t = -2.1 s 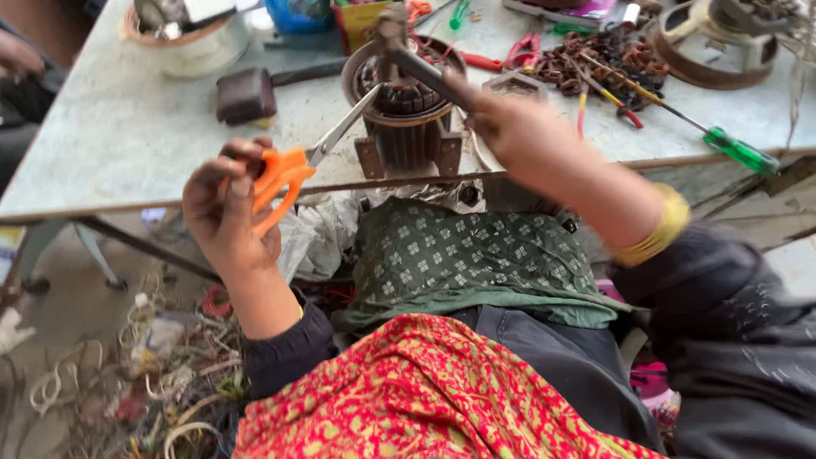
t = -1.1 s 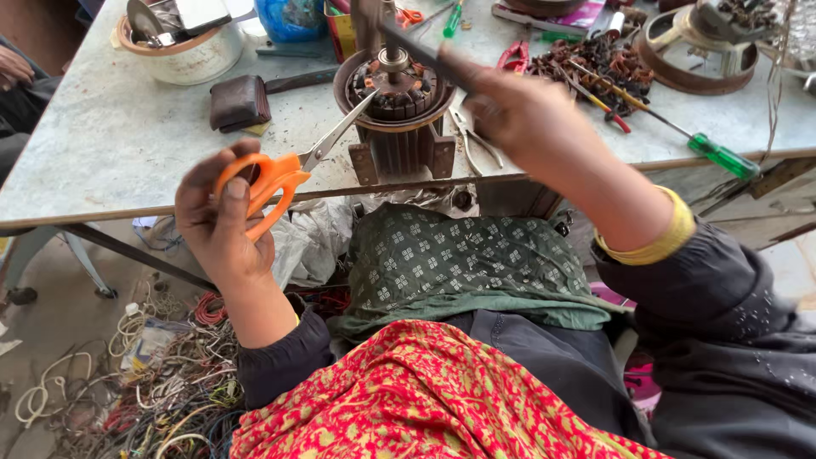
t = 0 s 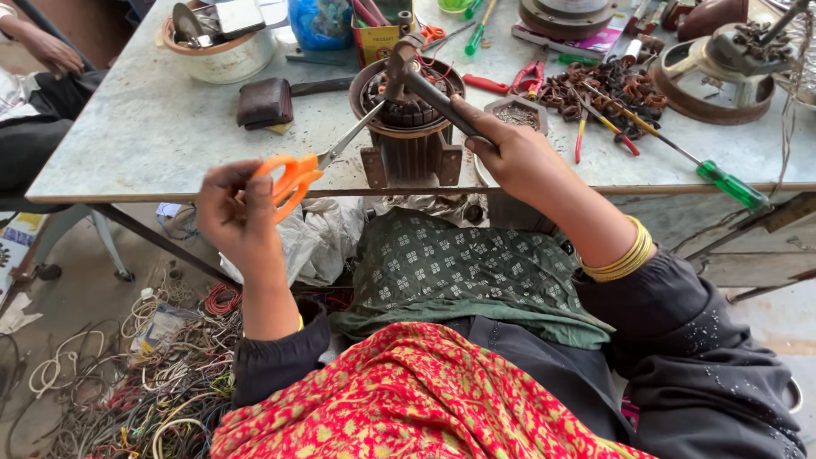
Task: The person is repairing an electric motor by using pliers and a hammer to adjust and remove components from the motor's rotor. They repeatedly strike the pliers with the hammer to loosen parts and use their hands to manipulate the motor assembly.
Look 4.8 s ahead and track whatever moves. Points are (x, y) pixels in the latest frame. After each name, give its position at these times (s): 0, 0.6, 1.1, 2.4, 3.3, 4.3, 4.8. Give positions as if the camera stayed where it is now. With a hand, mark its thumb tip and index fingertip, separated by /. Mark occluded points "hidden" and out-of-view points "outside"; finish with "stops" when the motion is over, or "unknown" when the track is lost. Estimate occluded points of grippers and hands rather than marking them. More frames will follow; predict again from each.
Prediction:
orange-handled scissors: (316, 166) (318, 180) (300, 184) (298, 172) (326, 171) (315, 174) (304, 184)
claw hammer: (437, 99) (454, 109) (590, 132) (585, 146) stops
left hand: (262, 175)/(255, 171) (231, 205)/(252, 195) (197, 214)/(221, 194) (243, 213)/(247, 189) (329, 250)/(328, 212) (303, 241)/(297, 221) (239, 232)/(243, 207)
right hand: (466, 143)/(456, 95) (479, 159)/(479, 108) (603, 169)/(616, 134) (403, 126)/(388, 87) (404, 133)/(391, 117) (375, 27)/(368, 28) (364, 28)/(359, 31)

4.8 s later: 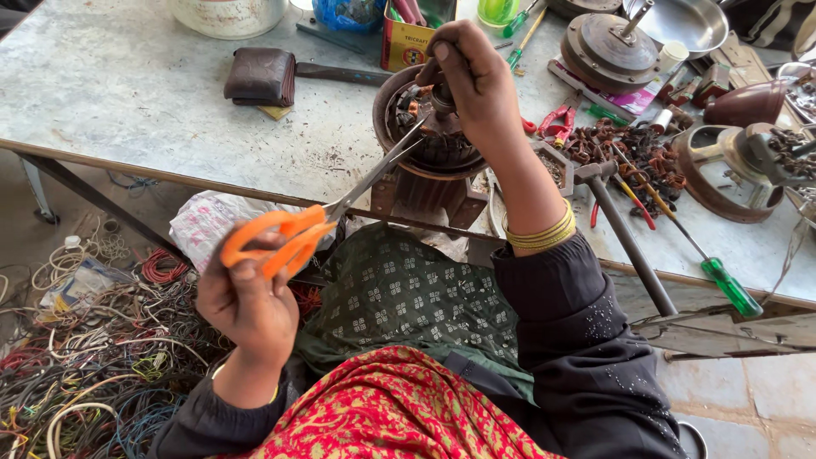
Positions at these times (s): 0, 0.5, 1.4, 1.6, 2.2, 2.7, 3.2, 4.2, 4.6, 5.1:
orange-handled scissors: (331, 213) (399, 237) (343, 202) (335, 197) (359, 207) (346, 200) (332, 192) (335, 176) (330, 173) (338, 195)
left hand: (244, 261)/(251, 225) (407, 330)/(426, 323) (271, 255)/(266, 226) (248, 231)/(255, 219) (349, 291)/(324, 279) (291, 251)/(289, 233) (240, 204)/(252, 195) (210, 166)/(233, 174) (199, 160)/(234, 194) (231, 205)/(264, 218)
right hand: (441, 50)/(433, 50) (450, 43)/(442, 44) (446, 44)/(439, 45) (449, 40)/(443, 43) (453, 52)/(445, 54) (451, 53)/(445, 56) (453, 49)/(444, 52) (462, 53)/(453, 56) (462, 54)/(452, 54) (587, 164)/(610, 133)

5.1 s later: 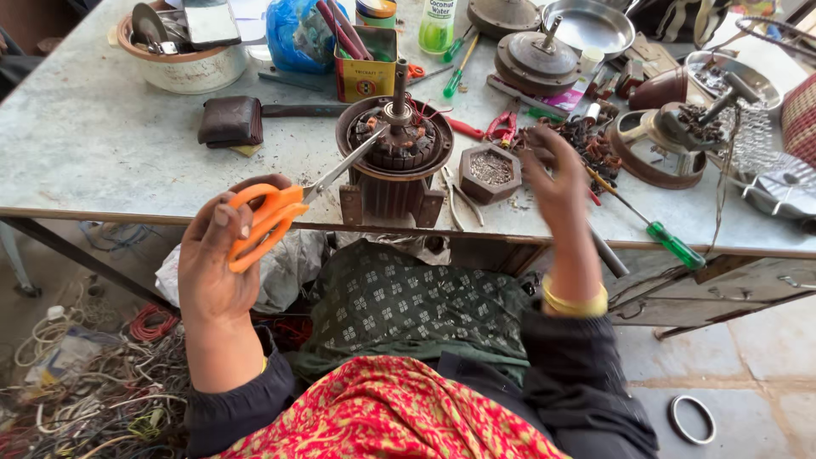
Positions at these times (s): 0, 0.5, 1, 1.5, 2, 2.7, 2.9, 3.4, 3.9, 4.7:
orange-handled scissors: (305, 196) (294, 193) (305, 196) (306, 201) (310, 201) (327, 197) stops
claw hammer: (594, 236) (556, 197) (468, 151) (415, 126) (462, 107) (436, 151) (489, 114) (558, 114) (550, 132) (532, 113)
left hand: (218, 212)/(247, 224) (218, 213)/(246, 217) (231, 205)/(250, 221) (239, 210)/(257, 223) (238, 207)/(256, 228) (251, 200)/(266, 225) (246, 200)/(259, 224) (259, 207)/(253, 188) stops
right hand: (521, 152)/(535, 124) (565, 222)/(578, 213) (490, 206)/(497, 153) (451, 191)/(446, 144) (499, 182)/(485, 160) (477, 194)/(462, 159) (505, 176)/(500, 138) (534, 158)/(542, 132) (513, 148)/(507, 127) (506, 159)/(494, 112)

